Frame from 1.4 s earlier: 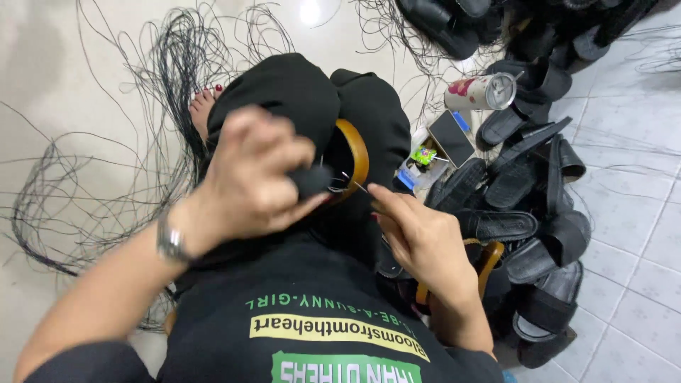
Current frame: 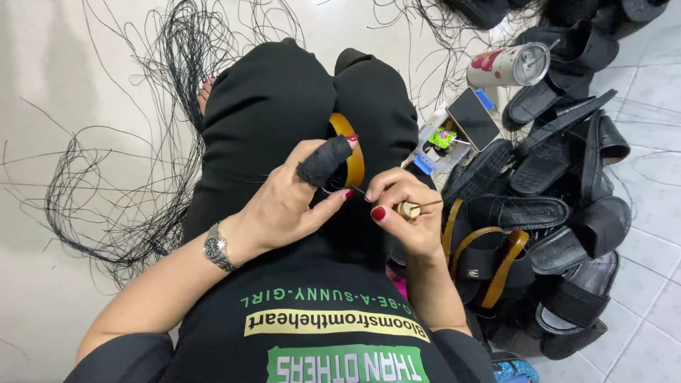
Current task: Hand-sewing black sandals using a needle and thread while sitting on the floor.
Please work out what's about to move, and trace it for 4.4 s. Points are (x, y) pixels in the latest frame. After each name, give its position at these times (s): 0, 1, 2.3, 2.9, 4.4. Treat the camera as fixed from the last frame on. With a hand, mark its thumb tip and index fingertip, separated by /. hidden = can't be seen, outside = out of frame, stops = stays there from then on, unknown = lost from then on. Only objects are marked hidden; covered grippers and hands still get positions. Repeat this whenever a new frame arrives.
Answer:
wooden-handled sewing awl: (406, 210) (586, 209) (417, 222) (384, 202) (396, 204)
black sewing thread: (360, 191) (391, 187) (326, 181) hidden (308, 180)
left hand: (344, 191)/(342, 168) (28, 82)/(32, 81) (311, 190)/(272, 201) (324, 143)/(340, 157) (74, 95)/(64, 102)
right hand: (368, 216)/(376, 217) (669, 203)/(680, 189) (395, 196)/(403, 173) (352, 186)/(352, 192) (388, 210)/(364, 180)

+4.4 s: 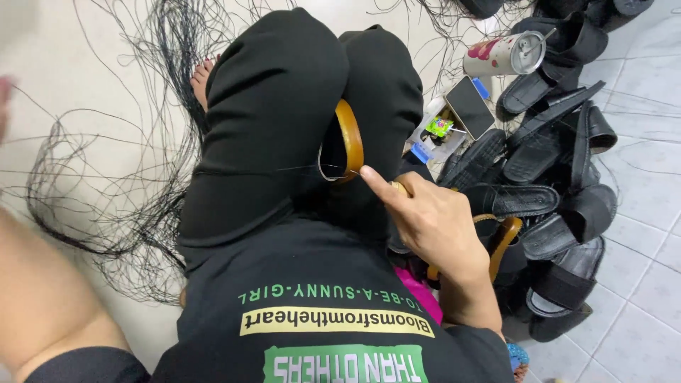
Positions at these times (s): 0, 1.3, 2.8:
wooden-handled sewing awl: (399, 189) hidden (418, 230)
black sewing thread: (303, 167) hidden (360, 204)
left hand: (49, 67)/(37, 76) (343, 165)/(312, 158) (337, 191)/(337, 165)
right hand: (390, 196)/(367, 163) (377, 201)/(362, 166) (383, 239)/(385, 238)

